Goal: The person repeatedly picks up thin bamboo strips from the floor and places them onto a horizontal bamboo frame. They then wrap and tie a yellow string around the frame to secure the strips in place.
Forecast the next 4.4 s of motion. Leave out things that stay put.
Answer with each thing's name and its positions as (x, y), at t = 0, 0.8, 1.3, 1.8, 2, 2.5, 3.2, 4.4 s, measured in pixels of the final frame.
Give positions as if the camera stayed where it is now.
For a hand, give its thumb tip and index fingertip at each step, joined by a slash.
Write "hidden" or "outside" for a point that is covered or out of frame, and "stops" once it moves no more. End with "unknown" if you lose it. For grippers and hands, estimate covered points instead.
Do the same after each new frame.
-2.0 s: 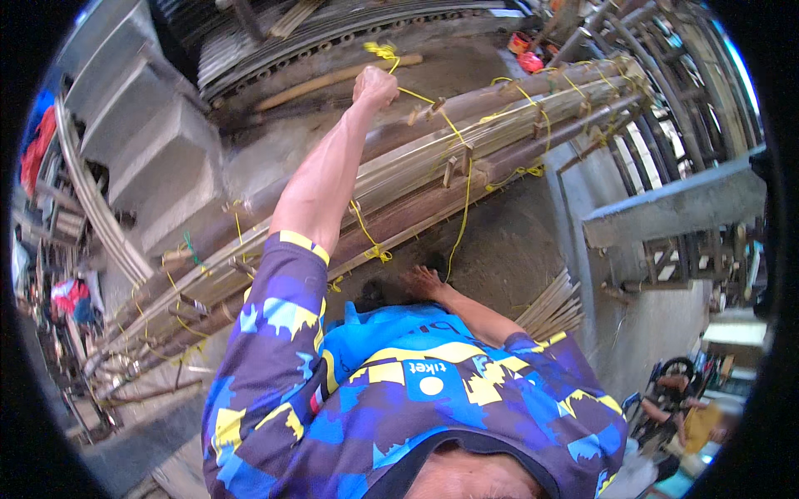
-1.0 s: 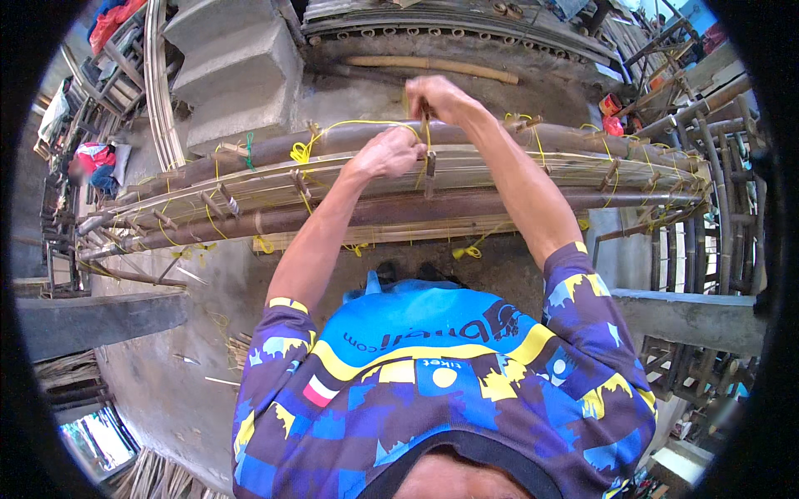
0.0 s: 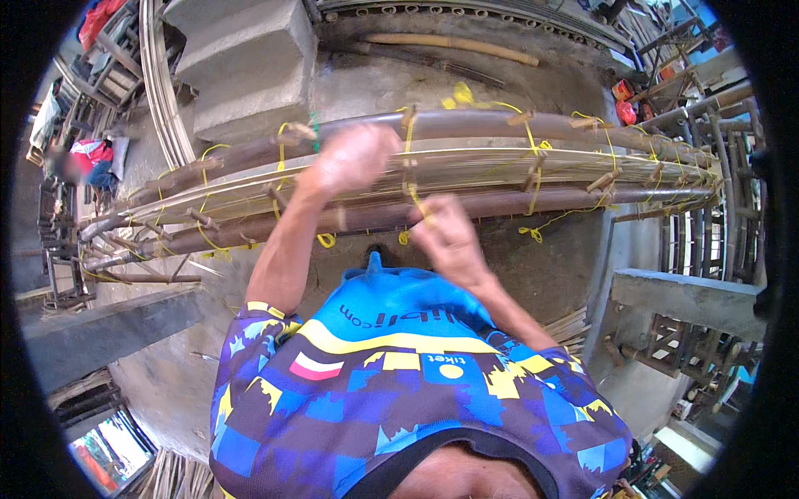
yellow string: (204, 193) (204, 193) (204, 193) (204, 193) (204, 193) (204, 193) hidden (225, 214)
yellow string: (280, 168) (280, 168) (280, 168) (280, 168) (280, 198) (279, 138) (247, 188) (272, 197)
yellow string: (412, 181) (368, 96) (410, 167) stops
left hand: (405, 147)/(401, 145) (406, 137)/(393, 147) (424, 89)/(412, 89) (276, 178)/(280, 171) (291, 177)/(292, 171) (284, 159)/(280, 166) (270, 104)/(276, 107) (233, 186)/(236, 177)
right hand: (411, 222)/(413, 215) (388, 99)/(393, 116) (356, 266)/(378, 259) (328, 258)/(344, 234) (272, 222)/(288, 220) (255, 110)/(272, 115) (260, 291)/(264, 286) (234, 213)/(248, 220)

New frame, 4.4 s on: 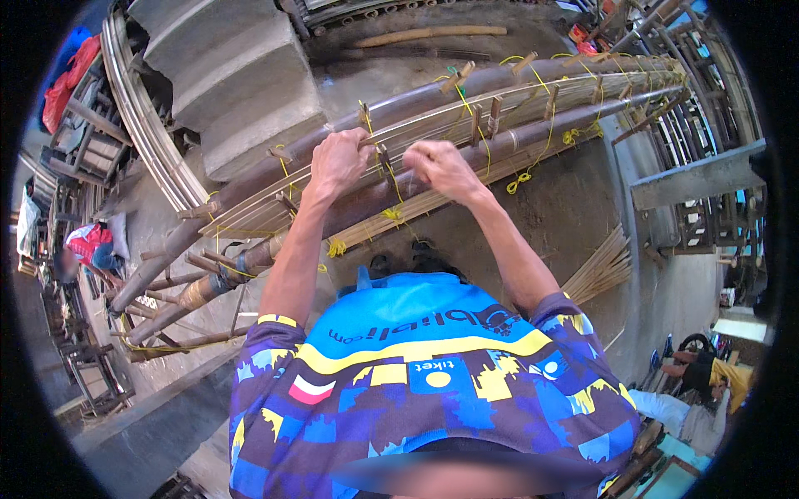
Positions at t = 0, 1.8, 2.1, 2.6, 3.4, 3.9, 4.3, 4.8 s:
yellow string: (215, 231) (215, 231) (215, 231) (215, 231) (215, 231) (215, 231) (215, 231) (195, 223)
yellow string: (287, 181) (287, 181) (287, 181) (287, 181) (253, 172) (312, 208) (305, 196) (305, 196)
yellow string: (385, 168) (382, 147) (390, 164) (392, 150) stops
left hand: (369, 149)/(364, 143) (374, 60)/(378, 69) (369, 85)/(359, 91) (302, 187)/(294, 186) (303, 166)/(302, 181) (298, 103)/(296, 114) (192, 211)/(201, 208) (242, 209)/(244, 200)
right hand: (407, 158)/(413, 168) (394, 242)/(394, 241) (416, 263)/(399, 258) (345, 263)/(336, 237) (249, 140)/(260, 148) (342, 279)/(339, 276) (379, 261)/(354, 243) (118, 218)/(147, 239)

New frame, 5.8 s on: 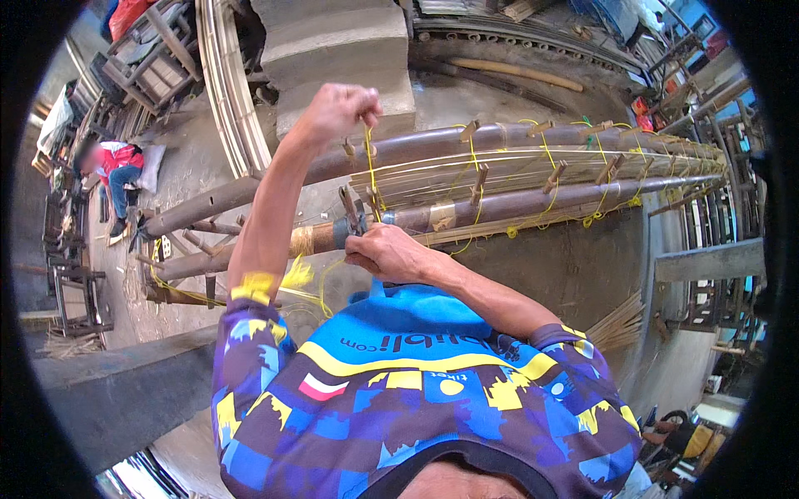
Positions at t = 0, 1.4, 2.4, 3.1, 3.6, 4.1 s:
long thin bamboo strip: hidden hidden (513, 357) (700, 312) (678, 202) (663, 160)
left hand: (368, 106)/(369, 123) (531, 77)/(540, 64) (544, 60)/(557, 35) (578, 231)/(587, 203) (521, 249)/(508, 248) (561, 176)/(548, 172)
right hand: (356, 257)/(362, 252) (496, 305)/(502, 307) (512, 354)/(512, 356) (729, 312)/(731, 312) (708, 188)/(705, 187) (677, 153)/(676, 152)

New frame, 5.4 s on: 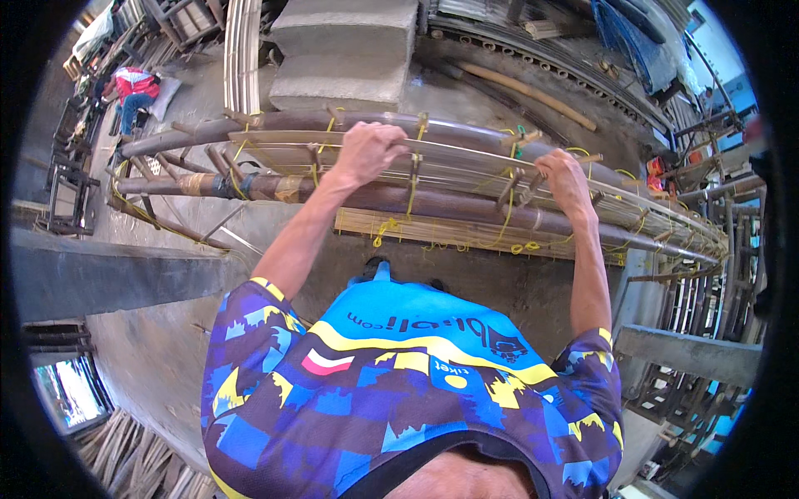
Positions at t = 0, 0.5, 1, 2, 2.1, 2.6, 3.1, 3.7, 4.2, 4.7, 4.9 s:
long thin bamboo strip: (481, 155) (464, 136) (508, 156) (550, 177) (548, 175) (562, 178) stops
yellow string: (322, 147) (322, 147) (322, 147) (322, 147) (322, 147) (322, 147) (322, 147) (322, 147) (322, 147) (335, 103) (367, 93)
yellow string: (416, 168) (501, 162) (443, 92) (438, 155) stops
yellow string: (512, 187) (512, 187) (512, 187) (512, 187) (512, 187) (493, 170) (514, 169) (509, 174) (483, 81) (515, 146) (527, 176)
left hand: (405, 145)/(402, 135) (427, 148)/(426, 146) (426, 138)/(416, 147) (499, 173)/(495, 167) (504, 174)/(494, 168) (498, 158)/(480, 165) (510, 144)/(498, 150) (449, 3)/(450, 5) (240, 59)/(240, 63) (361, 142)/(353, 149) (361, 132)/(356, 145)
right hand: (546, 162)/(543, 159) (462, 109)/(453, 128) (420, 120)/(428, 133) (506, 198)/(521, 204) (513, 204)/(517, 205) (489, 90)/(491, 78) (466, 228)/(474, 227) (458, 271)/(468, 266) (347, 240)/(353, 232) (311, 22)/(334, 38) (364, 93)/(374, 92)

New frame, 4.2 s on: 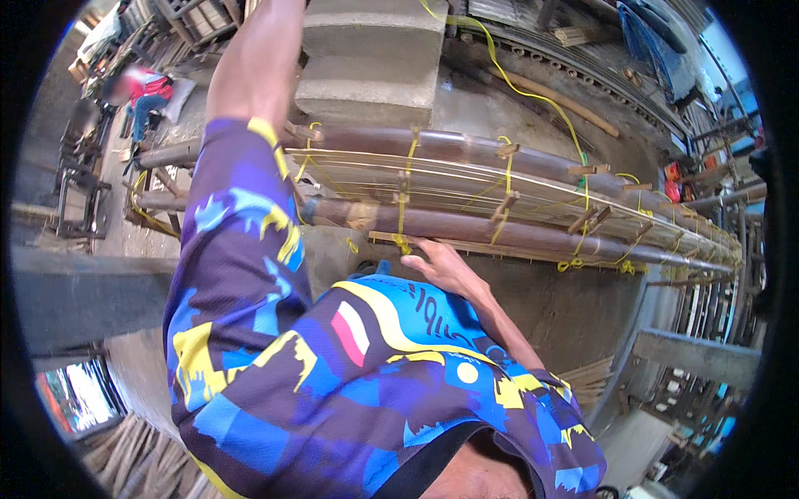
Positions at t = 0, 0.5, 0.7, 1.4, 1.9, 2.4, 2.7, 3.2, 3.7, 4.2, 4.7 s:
long thin bamboo strip: (605, 200) (605, 200) (605, 200) (605, 200) (605, 200) (605, 200) (605, 200) (605, 200) (605, 200) (623, 200) (607, 197)
yellow string: (303, 165) (303, 165) (303, 165) (267, 166) (229, 169) (309, 128) (286, 157) (285, 164) (381, 221) (390, 179) (390, 179)
yellow string: (406, 187) (407, 121) (428, 107) (419, 164) (413, 172) stops
yellow string: (549, 106) (579, 171) (588, 200) stops
yellow string: (640, 218) (640, 218) (640, 218) (640, 218) (640, 218) (640, 218) (640, 218) (640, 218) (640, 218) (640, 218) (602, 120)
left hand: (279, 60)/(279, 65) (427, 160)/(415, 166) (427, 149)/(419, 162) (443, 91)/(429, 98) (325, 157)/(332, 152) (338, 141)/(346, 142) (322, 141)/(328, 149) (361, 91)/(363, 96) outside (612, 206)/(606, 198) (616, 202)/(600, 203)
right hand: (410, 260)/(412, 250) (390, 28)/(413, 49) (425, 106)/(435, 106) (365, 257)/(375, 247) (286, 118)/(293, 158) (322, 117)/(338, 120) (280, 225)/(287, 221) (308, 235)/(312, 236) (573, 276)/(568, 266) (583, 258)/(594, 256) (608, 129)/(607, 128)

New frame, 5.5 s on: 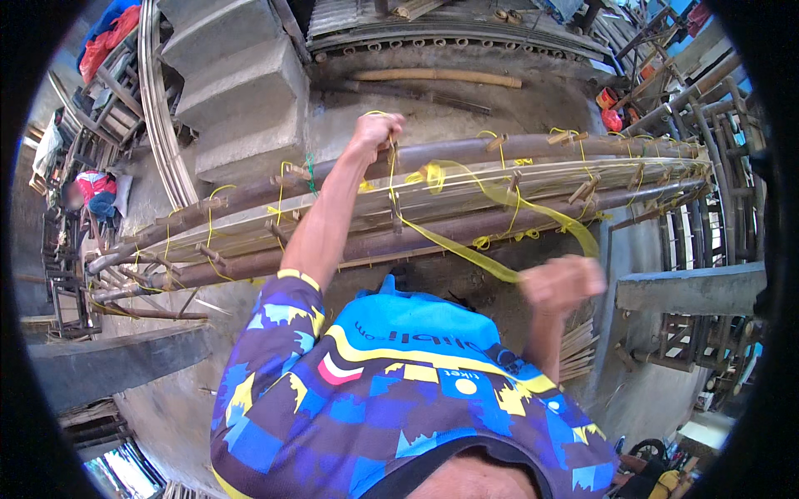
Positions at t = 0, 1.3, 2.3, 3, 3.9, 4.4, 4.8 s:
long thin bamboo strip: (399, 181) (411, 180) (515, 167) stops
yellow string: (399, 212) (398, 191) (398, 191) (398, 191) hidden hidden hidden
yellow string: (512, 187) (476, 137) (561, 159) stops
yellow string: (587, 175) (587, 175) (587, 175) (588, 125) (540, 184) (591, 164) (591, 164)
yellow string: (639, 175) (639, 175) (639, 175) (639, 175) (639, 175) (656, 163) (608, 124)
left hand: (386, 117)/(387, 124) (478, 168)/(469, 171) (543, 155)/(528, 150) (558, 165)/(547, 165) (485, 79)/(467, 84) (606, 162)/(598, 164) (596, 155)/(583, 158)
right hand: (572, 282)/(563, 292) (454, 72)/(448, 73) (567, 201)/(574, 207) (585, 152)/(583, 155) (601, 236)/(602, 227) (635, 80)/(629, 96) (609, 110)/(603, 116)

